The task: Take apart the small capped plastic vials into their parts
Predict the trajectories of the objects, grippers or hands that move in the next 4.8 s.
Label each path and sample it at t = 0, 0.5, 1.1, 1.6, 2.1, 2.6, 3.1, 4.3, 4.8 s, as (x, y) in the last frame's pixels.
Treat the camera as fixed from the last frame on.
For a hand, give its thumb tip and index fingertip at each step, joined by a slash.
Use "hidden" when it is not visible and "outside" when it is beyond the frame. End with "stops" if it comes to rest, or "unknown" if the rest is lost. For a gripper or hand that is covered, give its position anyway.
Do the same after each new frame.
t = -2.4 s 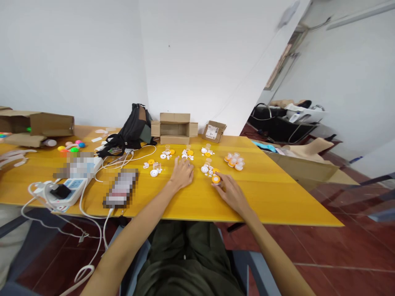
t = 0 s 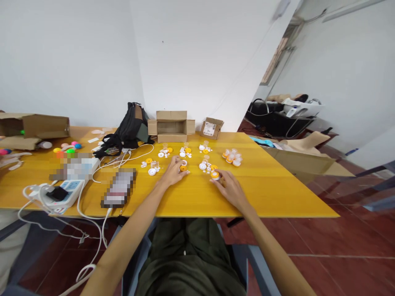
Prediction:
orange and white vial cap: (215, 176) (203, 181) (199, 181) (198, 183) (198, 182) (198, 183) (198, 182) (197, 184) (197, 186)
clear plastic vial cup: (215, 173) (211, 176) (205, 180) (204, 183) (204, 182) (203, 182) (203, 182) (204, 184) (205, 186)
left hand: (187, 172)/(187, 167) (200, 181)/(205, 175) (203, 185)/(202, 182) (201, 190)/(200, 183) (202, 190)/(199, 184) (202, 190)/(199, 184) (201, 190)/(199, 183) (201, 191)/(198, 184) (201, 193)/(198, 186)
right hand: (212, 179)/(211, 172) (200, 184)/(198, 179) (201, 185)/(200, 179) (200, 182)/(202, 183) (200, 183)/(202, 182) (200, 184)/(201, 182) (200, 184)/(201, 181) (219, 160)/(214, 160) unknown

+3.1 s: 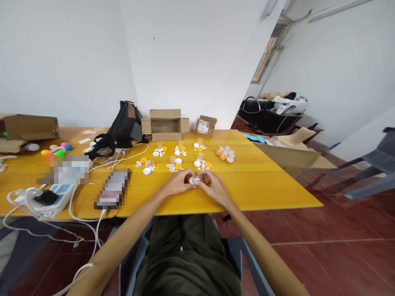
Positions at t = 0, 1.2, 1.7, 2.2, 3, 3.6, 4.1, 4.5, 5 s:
orange and white vial cap: (193, 180) (192, 182) (192, 184) (193, 183) (193, 184) (189, 179) (190, 179) (187, 174) (186, 173)
clear plastic vial cup: (197, 179) (199, 182) (200, 183) (200, 183) (200, 182) (196, 178) (197, 179) (201, 178) (195, 187)
small white vial insert: (196, 180) (196, 182) (196, 184) (197, 183) (197, 183) (195, 181) (193, 179) (190, 174) (189, 173)
left hand: (196, 187)/(194, 181) (196, 189)/(193, 182) (196, 191)/(193, 184) (197, 191)/(194, 184) (197, 191)/(194, 183) (194, 183)/(191, 179) (197, 186)/(192, 180) (192, 180)/(188, 173) (191, 179)/(188, 172)
right hand: (195, 181)/(196, 179) (213, 158)/(208, 158) unknown

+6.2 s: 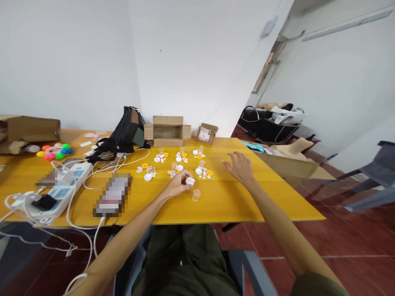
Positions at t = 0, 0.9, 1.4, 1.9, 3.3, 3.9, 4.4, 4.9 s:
clear plastic vial cup: (196, 195) (196, 195) (196, 195) (196, 195) (196, 195) (196, 195) (197, 194) (208, 181)
bunch of capped plastic vials: (231, 166) (240, 169) stops
pile of white and orange vial parts: (203, 171) (204, 169) (212, 160) (213, 153) (216, 155) stops
right hand: (222, 160)/(223, 156) (198, 168)/(199, 168) (207, 158)/(208, 158) (209, 152)/(210, 152) (214, 162)/(210, 164) (218, 163)/(214, 164) (195, 198)/(195, 190) (203, 183)/(203, 180)

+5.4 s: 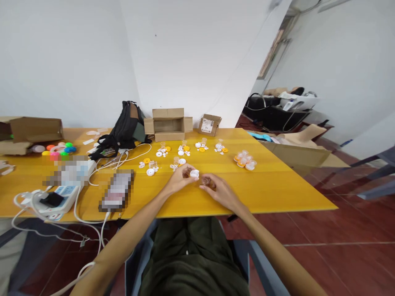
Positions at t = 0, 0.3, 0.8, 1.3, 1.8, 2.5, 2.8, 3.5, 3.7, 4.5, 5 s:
orange and white vial cap: (194, 174) (184, 171) (183, 185) (186, 187) (186, 187) (186, 187) (186, 187) (186, 188) (185, 187) (180, 180) (179, 179)
clear plastic vial cup: (206, 181) (195, 181) (196, 179) hidden hidden hidden (194, 180) stops
small white vial insert: (196, 173) (185, 170) (186, 185) (189, 186) (189, 187) (191, 187) (191, 188) (192, 189) (194, 188) stops
left hand: (200, 179)/(194, 173) (190, 174)/(184, 169) (190, 191)/(184, 184) (192, 193)/(187, 187) (192, 194)/(189, 187) (192, 191)/(189, 188) (191, 191)/(191, 188) (193, 195)/(190, 189) (193, 194)/(190, 189) (184, 185)/(183, 179) (180, 181)/(182, 177)
right hand: (200, 186)/(199, 181) (190, 188)/(189, 180) (192, 184)/(191, 180) (189, 186)/(187, 186) (192, 186)/(189, 188) (189, 189)/(188, 189) (186, 189)/(189, 190) (186, 189)/(189, 194) (188, 188)/(188, 191) (190, 192)/(190, 191) (190, 191)/(194, 191)

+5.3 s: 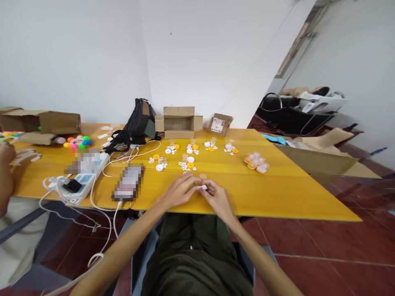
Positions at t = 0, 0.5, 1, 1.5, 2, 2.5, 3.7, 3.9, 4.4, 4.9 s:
left hand: (198, 187)/(202, 185) (199, 185)/(199, 188) (197, 183)/(196, 187) (195, 183)/(197, 188) (195, 183)/(196, 190) (194, 184)/(201, 186) (193, 184)/(200, 187) (195, 184)/(200, 187) (196, 182)/(197, 188) (196, 182)/(196, 188)

